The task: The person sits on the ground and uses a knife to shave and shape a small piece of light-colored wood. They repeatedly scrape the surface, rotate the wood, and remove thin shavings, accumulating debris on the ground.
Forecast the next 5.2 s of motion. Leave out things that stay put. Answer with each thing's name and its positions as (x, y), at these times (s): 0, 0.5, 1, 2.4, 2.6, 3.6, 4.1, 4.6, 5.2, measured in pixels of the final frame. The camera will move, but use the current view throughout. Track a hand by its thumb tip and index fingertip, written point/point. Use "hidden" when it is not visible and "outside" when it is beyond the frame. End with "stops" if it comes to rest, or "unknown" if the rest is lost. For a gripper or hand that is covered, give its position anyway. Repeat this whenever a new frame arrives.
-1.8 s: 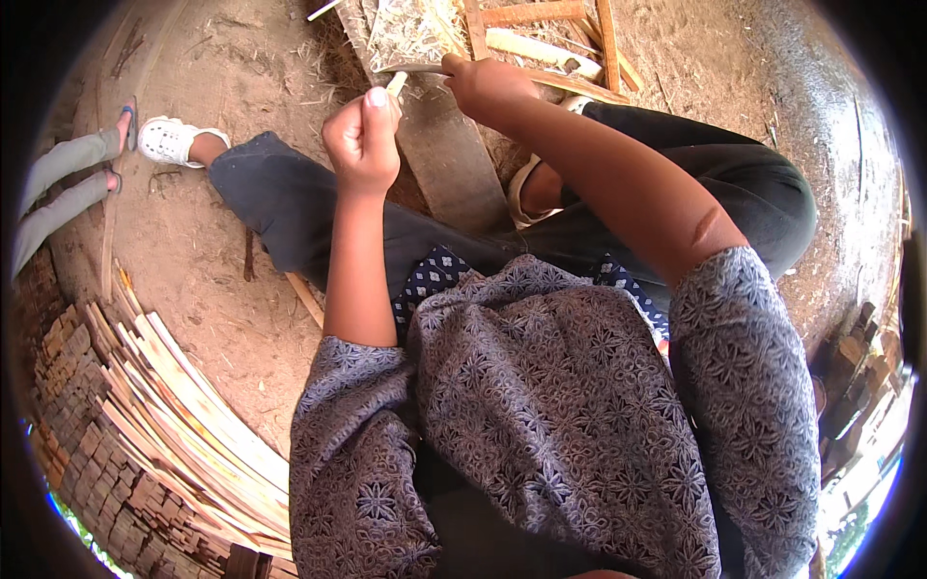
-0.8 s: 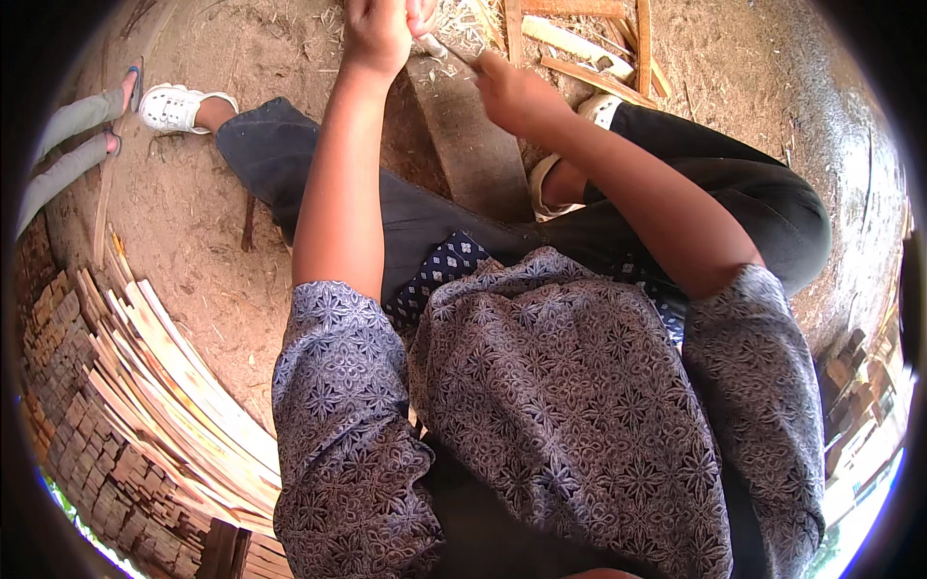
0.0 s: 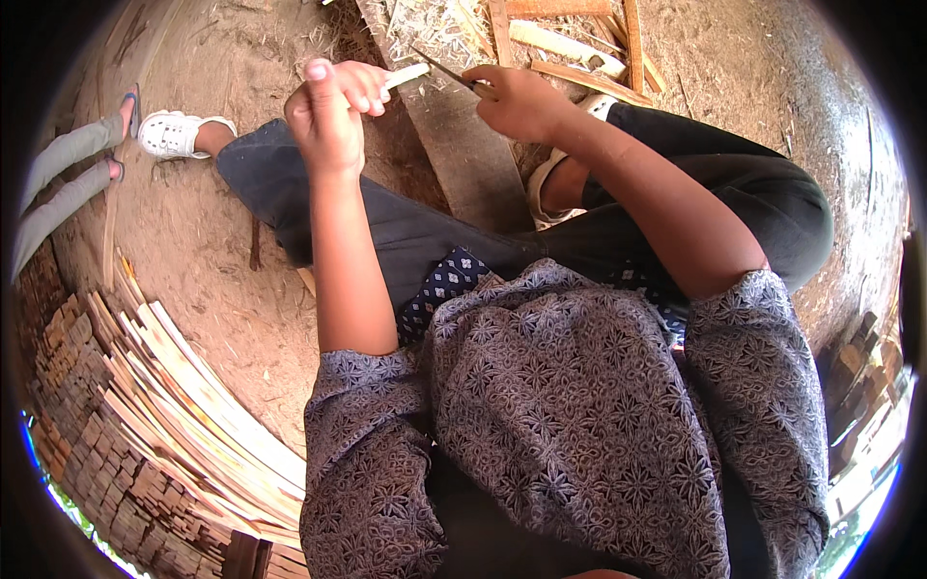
small pale wooden stick: (397, 78) (394, 81) (408, 77) (412, 71) (406, 77) (409, 61) (407, 67) stops
curved-blade knife: (461, 80) (437, 91) (456, 90) (462, 80) (437, 87) (462, 82) (447, 86) (427, 85) (475, 92)
left hand: (313, 64)/(357, 107) (309, 64)/(355, 114) (334, 59)/(371, 113) (353, 64)/(372, 101) (339, 73)/(367, 110) (317, 51)/(362, 93) (330, 63)/(368, 100) (337, 68)/(371, 100) (327, 66)/(363, 87)
right hand: (477, 97)/(463, 75) (460, 107)/(450, 83) (471, 109)/(467, 91) (470, 102)/(464, 84) (464, 103)/(457, 84) (465, 102)/(459, 82) (463, 111)/(459, 89) (451, 115)/(440, 87) (490, 111)/(486, 94)

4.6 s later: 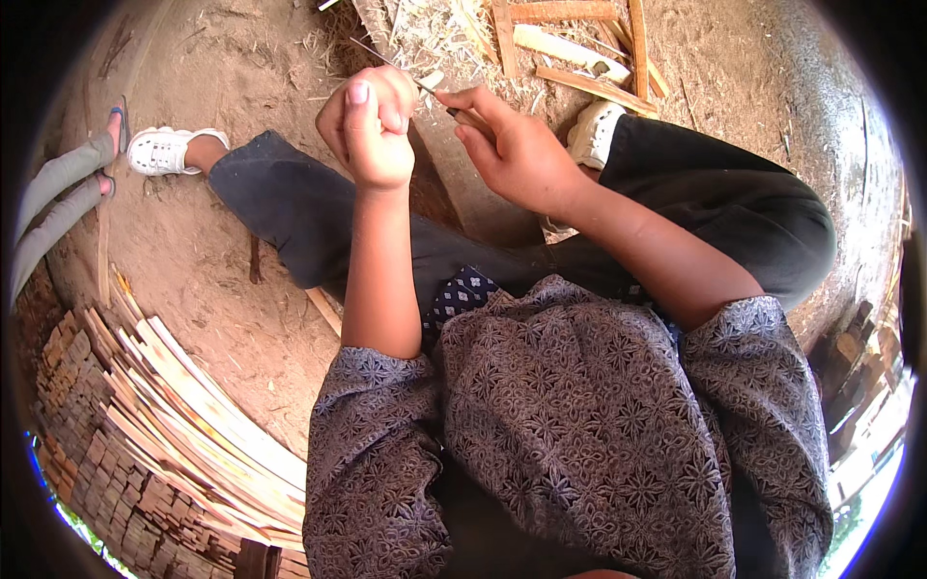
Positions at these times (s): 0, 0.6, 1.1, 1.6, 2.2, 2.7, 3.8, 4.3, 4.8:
small pale wooden stick: (424, 84) (418, 88) (369, 85) (380, 56) (417, 48) (390, 47) (377, 57) (386, 53) (423, 68)
curved-blade knife: (437, 98) (484, 103) (508, 61) (481, 67) (474, 92) (457, 32) (463, 75) (460, 66) (450, 58)
left hand: (347, 87)/(383, 120) (336, 85)/(375, 107) (229, 123)/(316, 99) (313, 49)/(338, 46) (389, 34)/(386, 36) (360, 26)/(353, 29) (348, 38)/(344, 41) (362, 43)/(360, 46) (414, 90)/(406, 83)
right hand: (463, 132)/(450, 101) (499, 123)/(494, 104) (534, 86)/(527, 50) (510, 103)/(501, 64) (488, 113)/(476, 80) (480, 89)/(469, 50) (480, 101)/(468, 63) (487, 98)/(475, 62) (477, 102)/(468, 60)

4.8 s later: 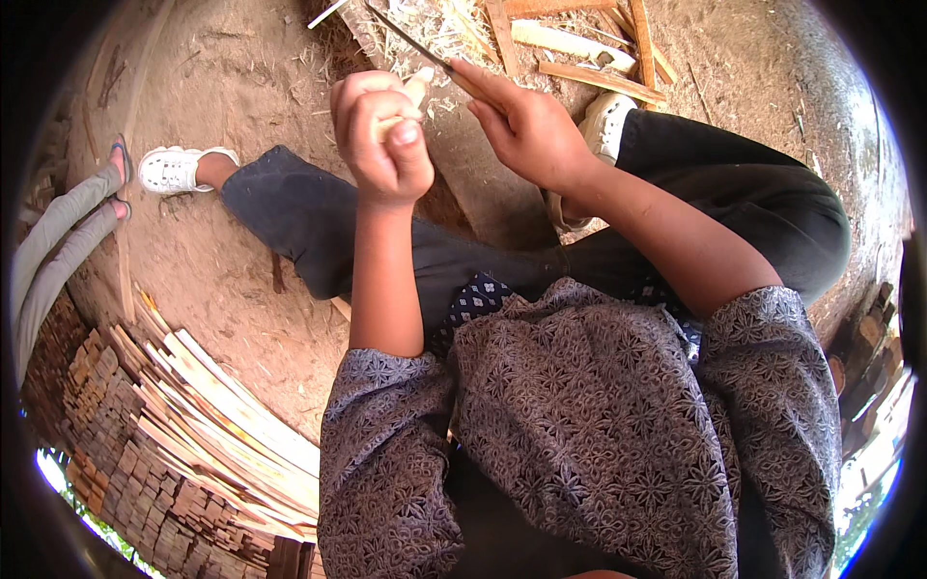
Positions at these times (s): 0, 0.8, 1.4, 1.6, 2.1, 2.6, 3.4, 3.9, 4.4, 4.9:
small pale wooden stick: (414, 91) (374, 84) (385, 76) (385, 75) (384, 77) (384, 74) (379, 84) (385, 136) (400, 112) (410, 99)
curved-blade knife: (446, 68) (454, 82) (450, 71) (442, 66) (464, 95) (450, 74) (433, 56) (476, 104) (468, 67) (463, 55)
left hand: (407, 119)/(401, 105) (344, 76)/(336, 77) (358, 60)/(347, 63) (359, 57)/(347, 60) (348, 48)/(337, 59) (349, 48)/(339, 65) (334, 69)/(335, 96) (382, 147)/(357, 172) (415, 145)/(427, 148) (436, 115)/(444, 136)
right hand: (479, 112)/(464, 68) (482, 115)/(464, 76) (484, 112)/(465, 73) (478, 108)/(457, 66) (483, 119)/(466, 82) (478, 112)/(463, 77) (470, 108)/(449, 65) (492, 117)/(484, 95) (488, 79)/(473, 63) (477, 60)/(477, 55)

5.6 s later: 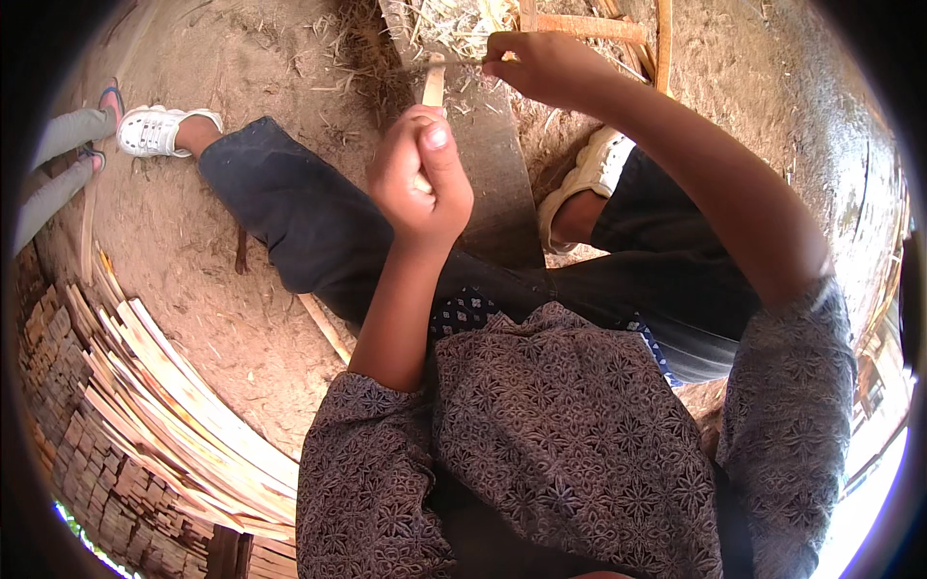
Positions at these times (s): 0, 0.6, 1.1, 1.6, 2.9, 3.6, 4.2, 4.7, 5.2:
small pale wooden stick: (433, 94) (431, 90) (434, 88) (428, 89) (446, 87) (449, 87) (447, 81) (443, 91) (450, 96)
curved-blade knife: (475, 62) (486, 52) (489, 55) (446, 76) (500, 54) (463, 77) (502, 55) (465, 81) (500, 84)
left hand: (433, 118)/(448, 139) (415, 115)/(438, 143) (420, 114)/(439, 134) (407, 117)/(430, 143) (473, 126)/(459, 150) (461, 122)/(446, 153) (465, 120)/(448, 148) (451, 124)/(438, 152) (375, 184)/(412, 127)
right hand: (485, 66)/(497, 58) (487, 57)/(495, 50) (493, 61)/(499, 53) (473, 74)/(481, 65) (501, 64)/(508, 59) (488, 72)/(492, 67) (496, 65)/(504, 62) (474, 93)/(481, 83) (508, 100)/(492, 84)

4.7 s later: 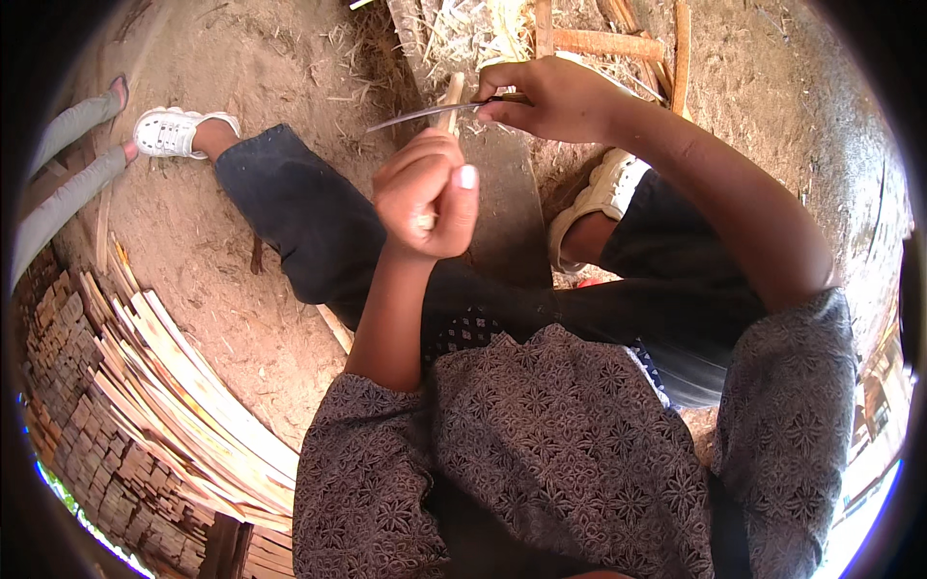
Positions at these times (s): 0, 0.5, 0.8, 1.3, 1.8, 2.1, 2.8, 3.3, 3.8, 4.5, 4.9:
small pale wooden stick: (446, 122) (449, 135) (450, 143) (457, 104) (440, 113) (443, 111) (448, 111) (445, 109) (435, 110) (434, 98) (428, 112)
curved-blade knife: (472, 104) (508, 105) (504, 111) (491, 81) (463, 111) (458, 113) (510, 83) (500, 78) (484, 87) (486, 62) (514, 83)
left hand: (454, 157)/(442, 182) (375, 229)/(415, 162) (319, 185)/(395, 196) (405, 147)/(429, 182) (401, 166)/(416, 195) (406, 168)/(421, 196) (406, 162)/(422, 195) (386, 155)/(414, 192) (396, 150)/(424, 184) (366, 138)/(409, 170) (401, 139)/(425, 176)
right hand: (481, 116)/(489, 105) (516, 122)/(501, 104) (509, 115)/(500, 99) (506, 95)/(498, 81) (495, 113)/(493, 108) (498, 114)/(497, 108) (510, 96)/(510, 93) (501, 93)/(501, 90) (496, 89)/(501, 82) (485, 78)/(496, 69) (531, 99)/(513, 78)

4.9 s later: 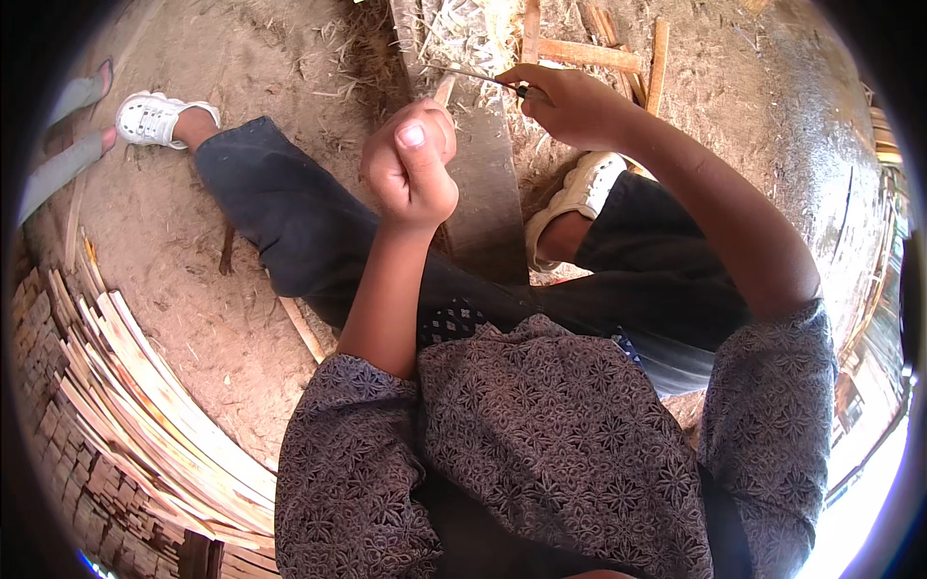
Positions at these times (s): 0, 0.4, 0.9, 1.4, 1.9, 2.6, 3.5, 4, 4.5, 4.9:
small pale wooden stick: (442, 96) (448, 90) (451, 95) (438, 99) (432, 107) (438, 95) (438, 81) (444, 82) (459, 88) (447, 83)
curved-blade knife: (507, 85) (493, 68) (498, 72) (490, 77) (480, 97) (509, 97) (478, 98) (487, 103) (508, 116) (470, 107)
left hand: (416, 116)/(428, 159) (435, 116)/(440, 157) (470, 133)/(459, 157) (413, 119)/(424, 159) (398, 120)/(415, 167) (307, 154)/(397, 136) (331, 51)/(371, 108) (335, 67)/(371, 123) (384, 89)/(408, 145) (386, 98)/(413, 150)
right hand: (523, 101)/(506, 81) (507, 89)/(497, 73) (508, 89)/(511, 81) (500, 88)/(502, 80) (499, 110)/(499, 99) (521, 114)/(520, 107) (490, 118)/(482, 102) (482, 118)/(480, 99) (488, 129)/(490, 114) (485, 133)/(488, 115)

